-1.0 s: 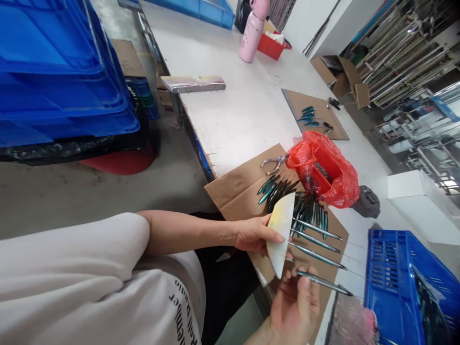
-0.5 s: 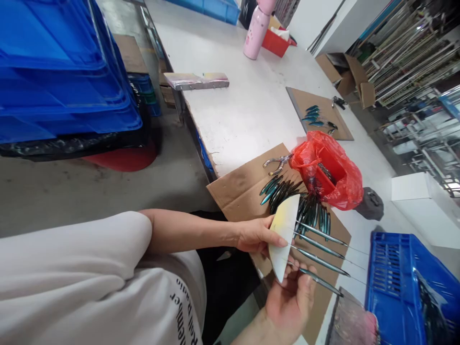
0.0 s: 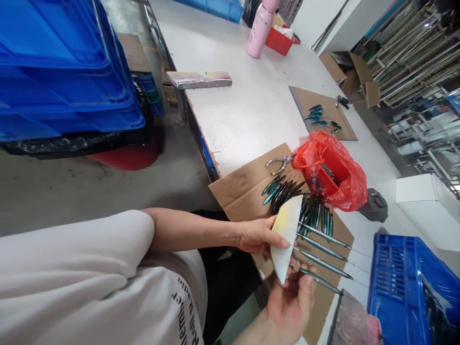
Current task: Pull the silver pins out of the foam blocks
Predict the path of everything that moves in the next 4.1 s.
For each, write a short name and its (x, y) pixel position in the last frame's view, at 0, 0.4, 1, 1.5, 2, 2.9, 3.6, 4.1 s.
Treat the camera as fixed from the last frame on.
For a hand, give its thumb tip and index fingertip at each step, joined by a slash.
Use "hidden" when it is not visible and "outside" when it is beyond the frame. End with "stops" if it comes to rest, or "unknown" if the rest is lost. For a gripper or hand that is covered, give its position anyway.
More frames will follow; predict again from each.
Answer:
white and yellow half-round foam block with pins: (286, 236) (286, 237) (287, 236) (287, 236) (286, 235) (286, 235) (286, 236) (293, 242)
silver pin with pen-shaped barrel: (319, 281) (318, 282) (323, 285) (325, 286) (324, 285) (323, 284) (321, 283) (337, 298)
left hand: (288, 249)/(292, 233) (288, 250)/(294, 233) (289, 250)/(296, 232) (287, 252)/(296, 230) (288, 250)/(297, 230) (288, 252)/(295, 234) (288, 257)/(295, 239) (300, 269)/(307, 244)
right hand: (307, 277)/(310, 271) (308, 278)/(311, 271) (308, 278)/(311, 273) (303, 276)/(306, 271) (301, 276)/(305, 269) (300, 275)/(308, 266) (311, 278)/(309, 269) (285, 288)/(294, 277)

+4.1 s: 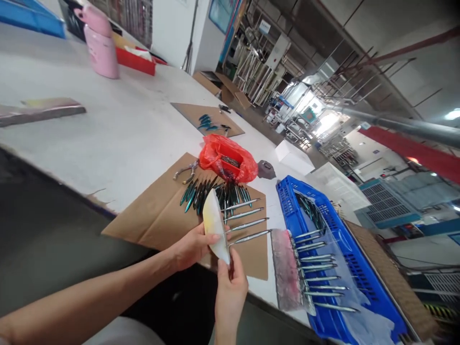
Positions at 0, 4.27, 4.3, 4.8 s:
long silver-edged pink and yellow foam block: (40, 111) (155, 207) (159, 210) (176, 216)
left hand: (220, 238)/(224, 219) (159, 195)/(173, 197) (164, 197)/(177, 200) (187, 207)/(194, 209)

